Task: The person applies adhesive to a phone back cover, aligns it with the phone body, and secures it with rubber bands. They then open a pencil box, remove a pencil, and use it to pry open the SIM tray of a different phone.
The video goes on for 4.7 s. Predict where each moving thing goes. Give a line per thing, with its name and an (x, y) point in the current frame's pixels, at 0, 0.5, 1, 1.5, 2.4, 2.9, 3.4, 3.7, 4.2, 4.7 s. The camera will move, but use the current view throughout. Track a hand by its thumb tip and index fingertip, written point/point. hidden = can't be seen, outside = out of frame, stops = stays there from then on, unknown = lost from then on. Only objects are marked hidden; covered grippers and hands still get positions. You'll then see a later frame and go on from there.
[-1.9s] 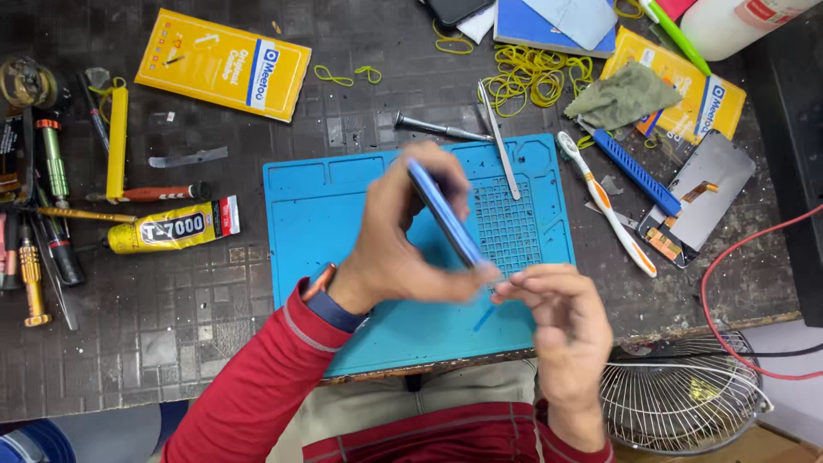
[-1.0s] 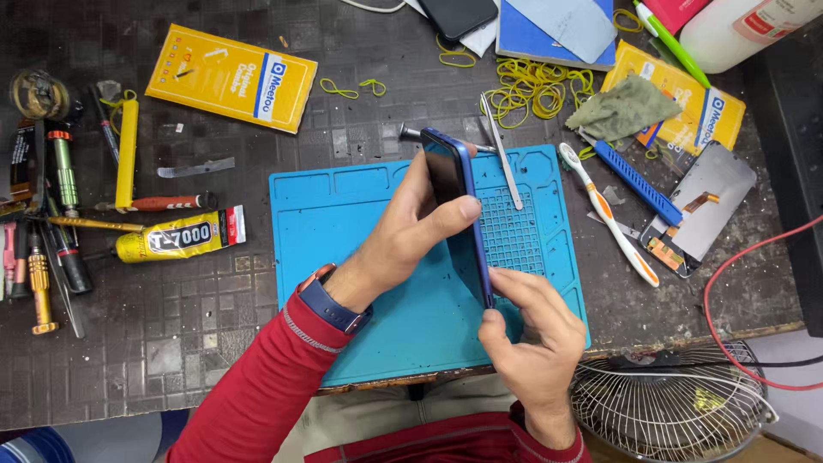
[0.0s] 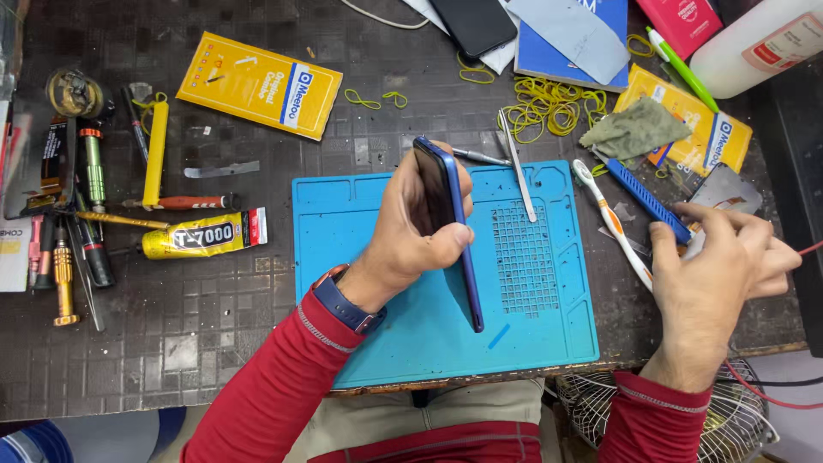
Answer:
blue smartphone: (451, 229) (461, 239) (485, 289) (490, 297) (516, 330) (437, 271) stops
blue utility knife: (643, 197) (673, 250) (543, 260) (688, 335) (636, 369) (639, 337) (639, 316) (635, 302) (636, 315) (616, 348)
left hand: (469, 236)/(456, 166) (493, 285)/(457, 201) (514, 317)/(478, 242) (521, 322)/(486, 253) (540, 345)/(511, 288) (487, 311)/(487, 269) (497, 312)/(475, 283) stops
right hand: (659, 235)/(674, 223) (706, 254)/(722, 242) (527, 257)/(522, 245) (661, 345)/(677, 337) (594, 342)/(628, 344) (549, 293)/(595, 290) (554, 292)/(575, 289) (539, 284)/(570, 280) (533, 286)/(564, 281) (524, 282)/(544, 277)

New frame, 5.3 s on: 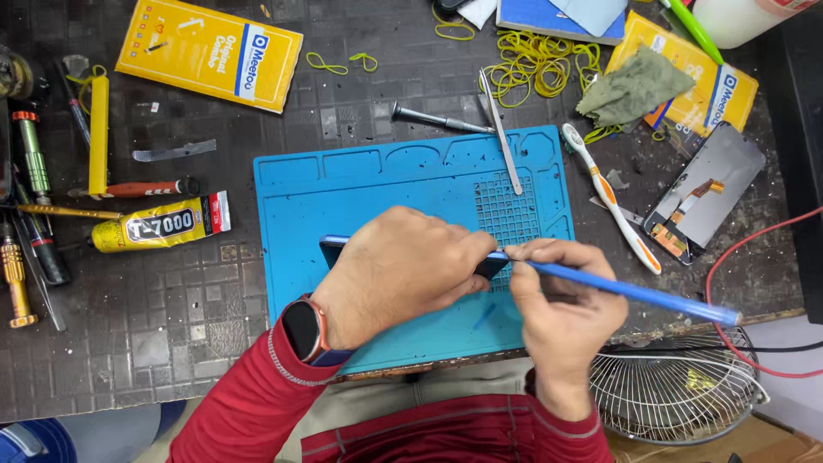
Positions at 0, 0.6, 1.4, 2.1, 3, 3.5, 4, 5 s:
blue utility knife: (628, 291) (626, 268) (558, 361) (641, 252) (656, 268) (622, 290) (636, 266) (629, 288)
left hand: (484, 290)/(468, 261) (482, 292)/(514, 208) (479, 258)/(519, 212) (484, 284)/(513, 205) (484, 288)/(487, 232) (484, 289)/(467, 239) (482, 285)/(466, 233) (482, 282)/(468, 233)
right hand: (519, 263)/(543, 251) (517, 268)/(530, 246) (497, 262)/(506, 257) (563, 251)/(540, 240) (540, 260)/(563, 244) (515, 261)/(531, 249) (525, 256)/(545, 241) (512, 262)/(524, 248)

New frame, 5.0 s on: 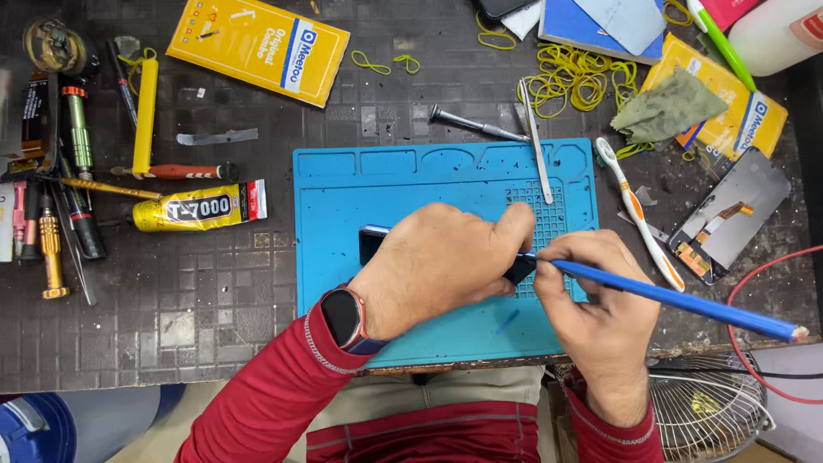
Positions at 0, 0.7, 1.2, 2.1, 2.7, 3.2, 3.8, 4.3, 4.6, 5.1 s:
blue smartphone: (447, 255) (444, 260) (451, 260) (461, 257) (465, 274) (471, 289) (466, 260) (462, 264) (477, 262) (478, 248)
blue utility knife: (669, 297) (619, 359) (665, 231) (574, 200) stops
left hand: (510, 283)/(502, 233) (513, 256)/(506, 235) (509, 254)/(566, 194) (527, 318)/(534, 182) (526, 338)/(537, 237) (525, 361)/(535, 266) (524, 292)/(479, 212) (508, 291)/(466, 211) (506, 318)/(483, 217) (513, 299)/(460, 180)
right hand: (542, 265)/(556, 251) (534, 259)/(543, 260) (541, 259)/(538, 243) (572, 265)/(611, 217) (534, 283)/(536, 262) (540, 305)/(548, 303) (521, 318)/(524, 272) (512, 324)/(514, 271) (522, 306)/(525, 261) (534, 288)/(527, 238)

